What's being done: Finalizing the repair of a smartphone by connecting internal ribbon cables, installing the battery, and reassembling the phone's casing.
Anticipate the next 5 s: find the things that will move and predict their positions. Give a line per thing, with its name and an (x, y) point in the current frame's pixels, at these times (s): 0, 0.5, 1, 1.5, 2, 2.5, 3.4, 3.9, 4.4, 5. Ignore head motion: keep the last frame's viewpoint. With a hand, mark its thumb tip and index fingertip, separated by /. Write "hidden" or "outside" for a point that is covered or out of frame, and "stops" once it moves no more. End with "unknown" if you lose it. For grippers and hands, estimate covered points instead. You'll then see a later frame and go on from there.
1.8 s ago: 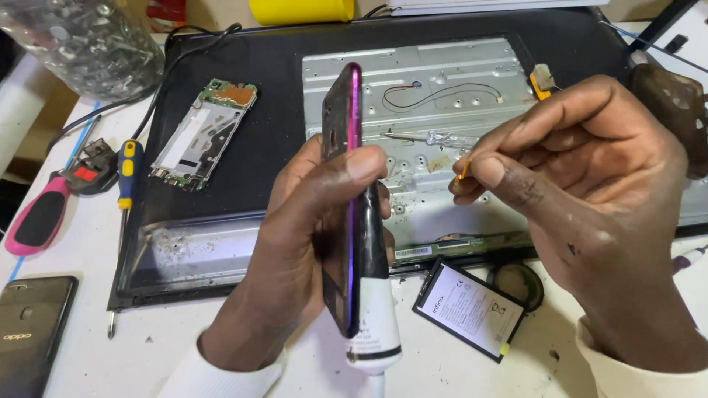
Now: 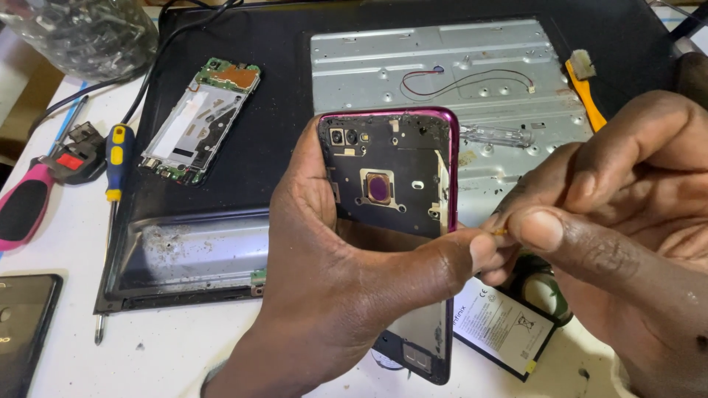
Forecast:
purple-edged smartphone without back cover: (393, 232) (392, 237) (401, 241) (220, 159) (227, 157) (280, 174) (354, 220) (346, 216) (352, 217) (351, 223)
black and white glue tube: (387, 362) (382, 367) (384, 373) (289, 295) (281, 292) (304, 325) (345, 354) (341, 357) (347, 358) (343, 366)
small orange ribbon cable: (499, 231) (496, 231) (505, 236) (421, 170) (364, 168) (420, 160) (478, 211) (466, 206) (463, 205) (460, 206)
left hand: (484, 250)/(411, 140) (491, 249)/(416, 140) (493, 252)/(425, 142) (240, 85)/(203, 67) (222, 82)/(198, 59) (308, 113)/(292, 87) (446, 219)/(379, 102) (439, 204)/(366, 119) (436, 202)/(370, 120) (437, 204)/(374, 122)

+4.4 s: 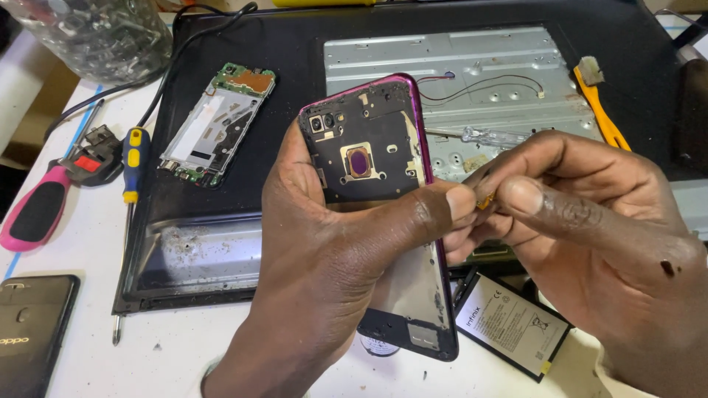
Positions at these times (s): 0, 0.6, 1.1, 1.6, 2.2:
purple-edged smartphone without back cover: (381, 212) (382, 217) (362, 197) (258, 161) (313, 167)
black and white glue tube: (378, 346) (378, 352) (402, 340) (348, 235) (377, 207)
left hand: (465, 196)/(395, 120) (470, 197)/(401, 122) (398, 149)/(356, 130) (228, 81)/(243, 99) (295, 107)/(304, 105)
right hand: (518, 189)/(478, 190) (513, 189)/(479, 205) (461, 167)/(466, 141) (410, 275)/(387, 242) (378, 289)/(395, 251)

